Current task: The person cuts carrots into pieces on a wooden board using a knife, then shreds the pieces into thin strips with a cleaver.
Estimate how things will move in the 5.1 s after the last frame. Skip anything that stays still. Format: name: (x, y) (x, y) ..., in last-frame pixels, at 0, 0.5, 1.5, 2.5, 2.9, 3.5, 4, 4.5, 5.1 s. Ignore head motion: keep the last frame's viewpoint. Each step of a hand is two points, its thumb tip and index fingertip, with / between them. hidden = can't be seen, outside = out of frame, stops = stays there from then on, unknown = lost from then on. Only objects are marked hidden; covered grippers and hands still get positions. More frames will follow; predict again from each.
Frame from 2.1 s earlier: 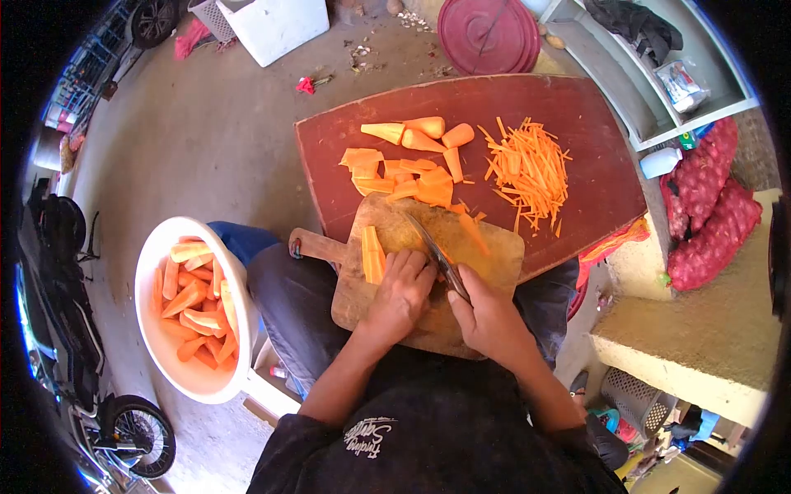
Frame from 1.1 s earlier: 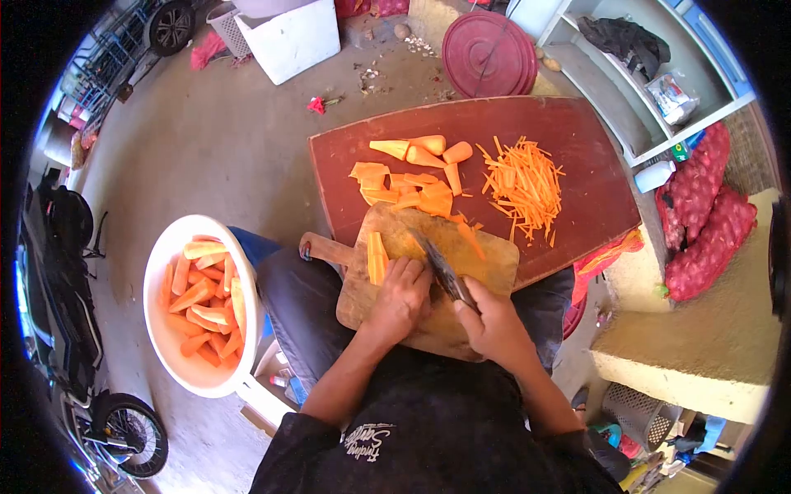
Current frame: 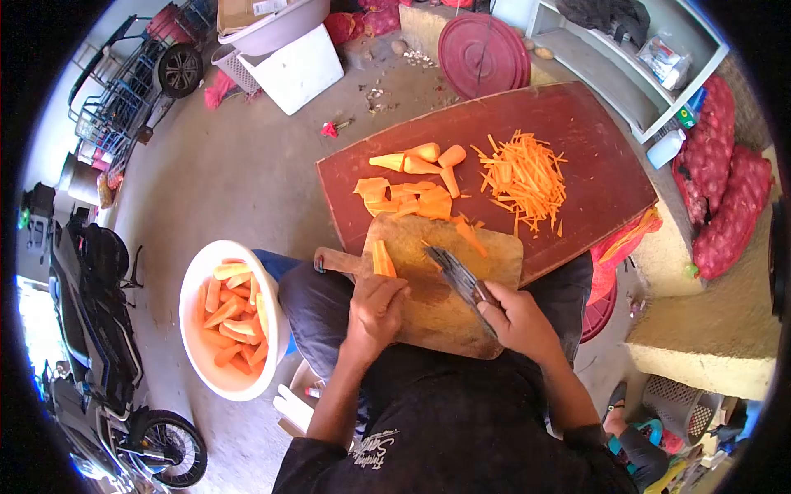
cleaver with wooden handle: (463, 282) (483, 274) (469, 251) (459, 305) (460, 302) (512, 271) (516, 281) (496, 296) (460, 299)
bunch of carrot strips: (434, 258) (462, 248) (469, 252) (469, 252) (469, 252) (466, 261) (452, 259) stops
thin carrot slice: (471, 237) (471, 237) (471, 237) (471, 237) (471, 237) (471, 237) (471, 237) (467, 254) (427, 282)
left hand: (403, 289)/(401, 284) (441, 278)/(446, 264) (437, 276)/(440, 261) (444, 280)/(444, 242) (429, 253)/(428, 228) (452, 257)/(451, 243) (463, 241)/(465, 223) (455, 252)/(460, 234) (414, 293)/(419, 277)
right hand: (482, 306)/(481, 291) (504, 303)/(500, 292) (484, 269)/(474, 260) (470, 338)/(457, 311) (487, 340)/(479, 314) (525, 304)/(526, 278) (533, 297)/(524, 285) (523, 313)/(509, 304) (475, 334)/(476, 311)

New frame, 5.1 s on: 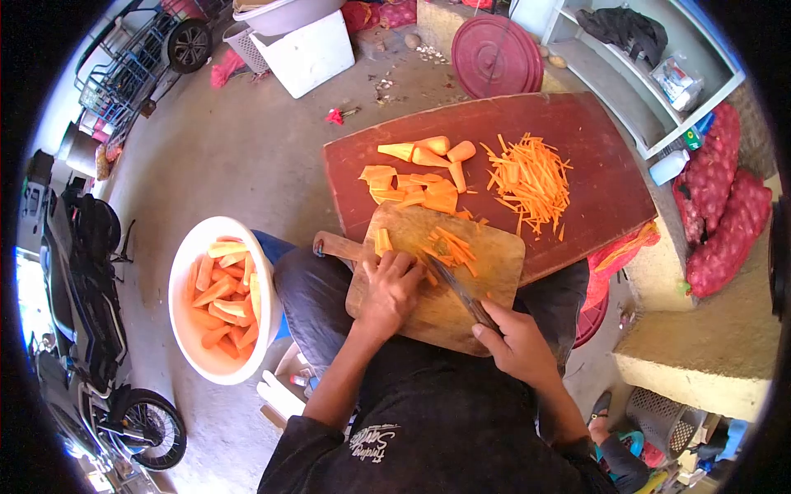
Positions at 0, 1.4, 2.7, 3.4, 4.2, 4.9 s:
cleaver with wooden handle: (462, 293) (430, 273) (506, 250) (464, 278) (575, 191) (577, 203)
bunch of carrot strips: (454, 249) (454, 249) (454, 249) (434, 256) (558, 179) hidden
left hand: (414, 284)/(421, 269) (412, 282)/(416, 271) (428, 269)/(427, 255) (428, 270)/(430, 245) (536, 188)/(564, 158) (531, 213)/(547, 187)
right hand: (476, 329)/(478, 306) (446, 304)/(449, 284) (532, 266)/(519, 260) (479, 283)/(471, 288) (580, 197)/(573, 194) (586, 214)/(578, 208)

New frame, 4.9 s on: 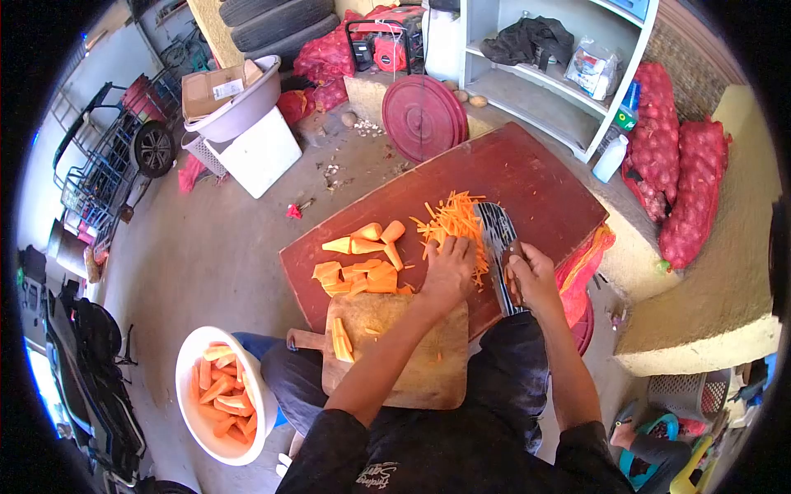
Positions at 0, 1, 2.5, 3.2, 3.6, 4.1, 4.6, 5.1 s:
cleaver with wooden handle: (501, 248) (494, 274) (441, 338) (463, 369) (408, 336) (455, 302) (419, 357) (410, 361)
left hand: (464, 270)/(473, 242) (443, 241)/(436, 235) (405, 335)/(401, 325) (389, 366)/(388, 351) (383, 381)/(394, 360) (378, 361)/(384, 343) stops
right hand: (511, 256)/(504, 252) (506, 285)/(499, 279) (459, 349)/(452, 346) (491, 378)/(481, 366) (432, 351)/(424, 338) (467, 327)/(467, 313) (440, 382)/(437, 360) (428, 388)/(427, 368)

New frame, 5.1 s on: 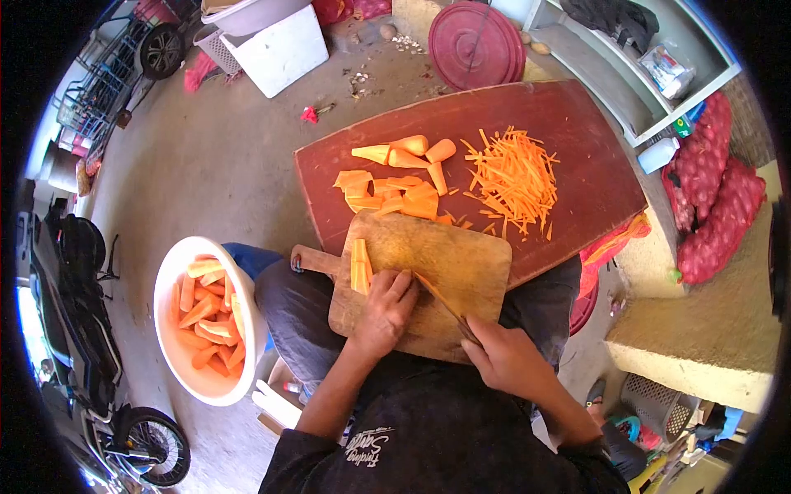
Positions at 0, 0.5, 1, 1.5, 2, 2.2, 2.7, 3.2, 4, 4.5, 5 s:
cleaver with wooden handle: (447, 308) (437, 294) (428, 288) (431, 297) (429, 298) (426, 292) (452, 296) (498, 257) (463, 304) (480, 308) (470, 310)
stack of carrot slices: (361, 266) (361, 266) (361, 266) (361, 266) (361, 266) (361, 266) (360, 256) (363, 262) (432, 282) stops
left hand: (410, 304)/(417, 283) (409, 303)/(415, 283) (406, 303)/(411, 282) (405, 298)/(409, 280) (404, 299)/(406, 282) (402, 298)/(407, 282) (389, 281)/(386, 276) (372, 273)/(359, 247) (434, 308)/(433, 286) (435, 306)/(433, 281) (433, 301)/(429, 274)
right hand: (464, 344)/(466, 319) (456, 330)/(456, 304) (449, 323)/(450, 301) (449, 327)/(451, 308) (448, 330)/(451, 312) (449, 324)/(451, 303) (477, 316)/(472, 305) (514, 291)/(512, 270) (477, 336)/(478, 315) (497, 345)/(497, 321) (485, 344)/(484, 323)

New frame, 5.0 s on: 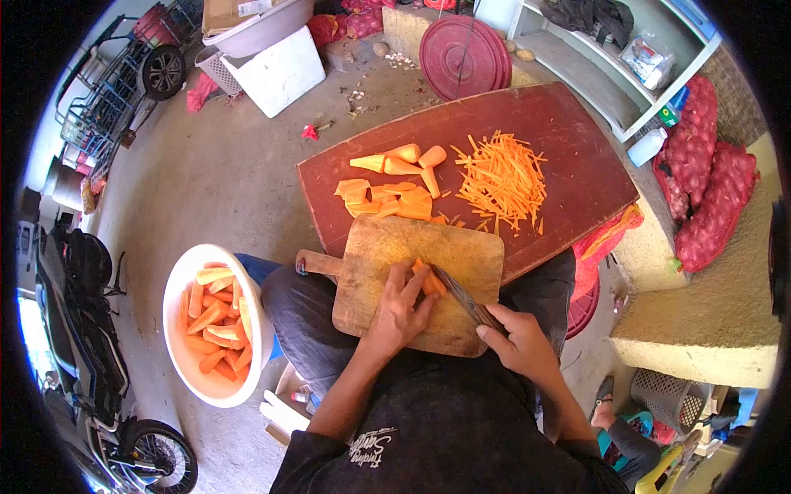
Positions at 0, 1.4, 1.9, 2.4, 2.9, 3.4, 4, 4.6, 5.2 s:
cleaver with wooden handle: (465, 299) (450, 297) (428, 271) (420, 266) (423, 271) (425, 275) (427, 285) (414, 268) (424, 282)
left hand: (430, 295)/(424, 269) (417, 297)/(424, 275) (415, 299)/(425, 273) (414, 304)/(425, 276) stops
right hand: (481, 330)/(479, 311) (467, 330)/(467, 304) (444, 305)/(445, 282) (440, 302)/(443, 284) (440, 304)/(441, 283) (444, 305)/(447, 291) (441, 313)/(445, 297) (435, 298)/(437, 286) (442, 315)/(444, 303)

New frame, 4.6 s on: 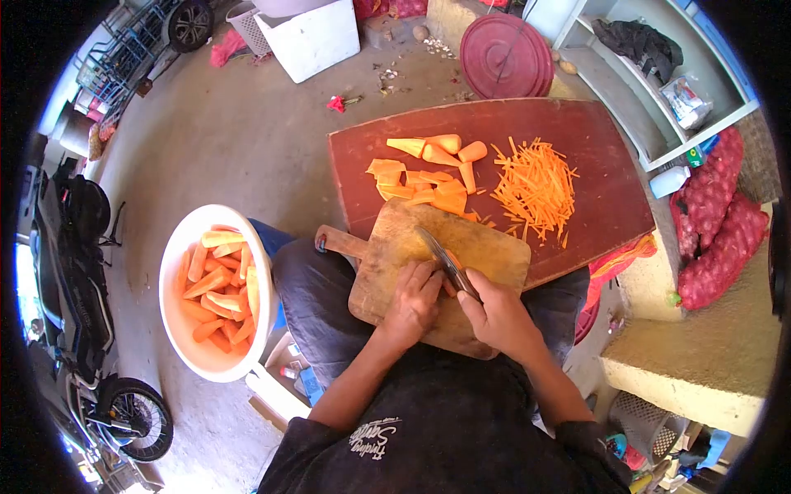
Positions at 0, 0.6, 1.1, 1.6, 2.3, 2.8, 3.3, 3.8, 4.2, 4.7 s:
cleaver with wooden handle: (447, 263) (456, 280) (454, 281) (450, 273) (452, 275) (449, 272) (489, 290) (503, 273) (588, 202) (544, 268)
stack of carrot slices: (447, 274) (450, 277) (450, 284) (447, 284) (446, 283) (449, 275) (453, 275) (479, 247) (561, 188) hidden
left hand: (432, 294)/(445, 272) (432, 299)/(442, 273) (432, 298)/(441, 273) (431, 299)/(439, 273) (433, 300)/(441, 272) (431, 291)/(437, 274) (437, 290)/(446, 265) (466, 255)/(485, 234) (535, 182)/(556, 168) (477, 216)/(488, 200)
right hand: (465, 297)/(467, 285) (470, 316)/(473, 303) (469, 314)/(470, 299) (467, 308)/(468, 296) (469, 307)/(470, 296) (466, 307)/(469, 289) (514, 301)/(505, 308) (525, 273)/(508, 274) (594, 206)/(585, 204) (562, 280)/(551, 285)

